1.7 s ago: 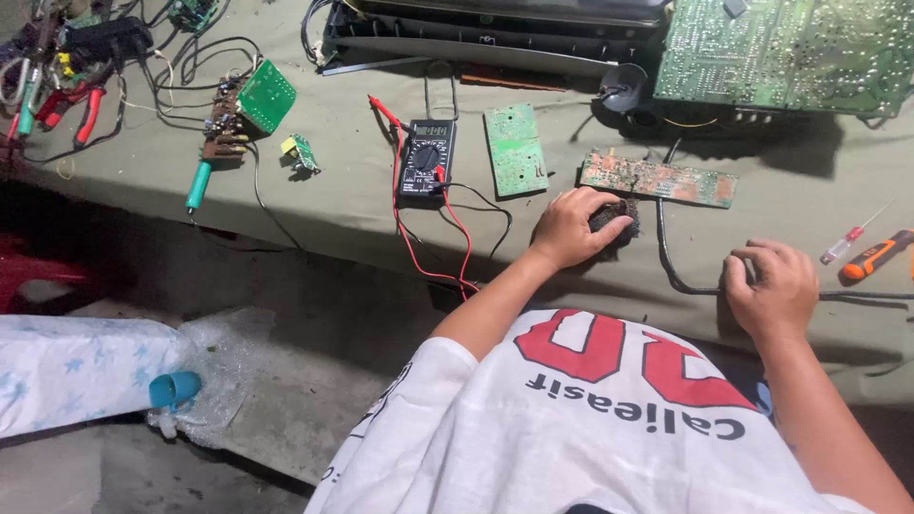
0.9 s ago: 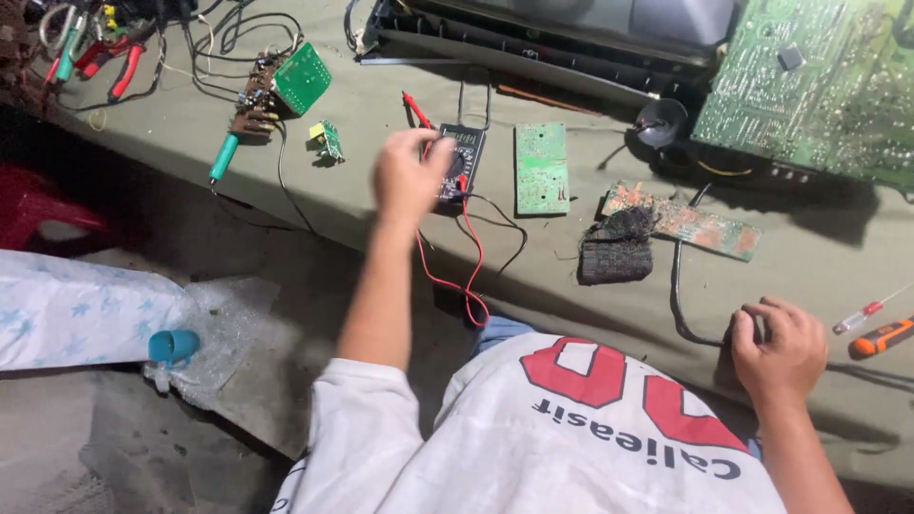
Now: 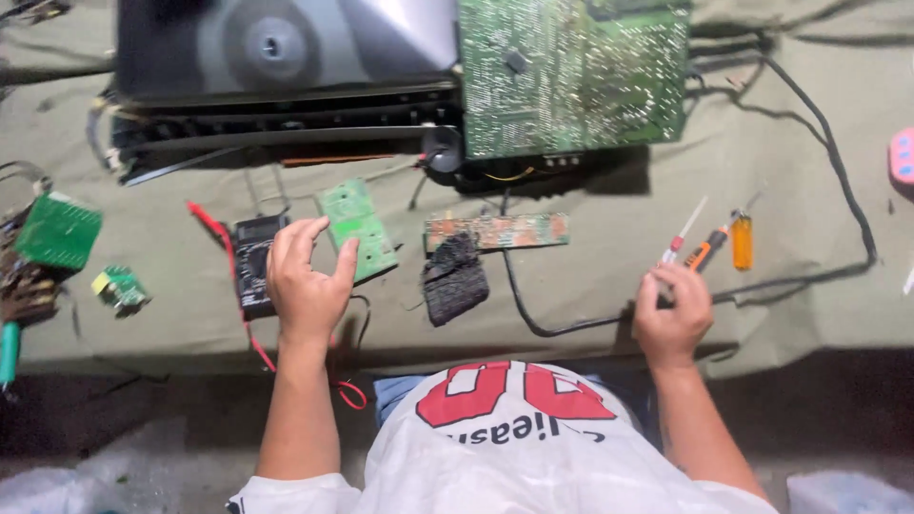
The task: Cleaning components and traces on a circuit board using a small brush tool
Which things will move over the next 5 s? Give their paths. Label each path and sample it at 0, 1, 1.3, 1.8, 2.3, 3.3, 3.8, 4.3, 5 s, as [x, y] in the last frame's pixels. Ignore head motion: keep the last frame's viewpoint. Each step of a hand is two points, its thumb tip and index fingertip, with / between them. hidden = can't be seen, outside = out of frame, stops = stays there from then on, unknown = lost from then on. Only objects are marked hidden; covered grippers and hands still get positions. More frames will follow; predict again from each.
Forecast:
small screwdriver with clear and red handle: [677, 241] [677, 241] [677, 241] [671, 227] [658, 246] [615, 247] [610, 265] [613, 267] [592, 274]
left hand: [357, 242]/[331, 222] [412, 241]/[407, 231] [419, 249]/[415, 241] [420, 248]/[416, 242] [451, 257]/[446, 249] [544, 249]/[541, 212] [546, 260]/[545, 222] [552, 270]/[542, 232] [551, 271]/[543, 232]
right hand: [646, 274]/[648, 274] [686, 251]/[724, 228] [696, 245]/[730, 225] [678, 248]/[673, 234] [660, 257]/[670, 246] [610, 246]/[605, 246] [600, 248]/[596, 255] [602, 251]/[601, 260] [578, 264]/[584, 269]

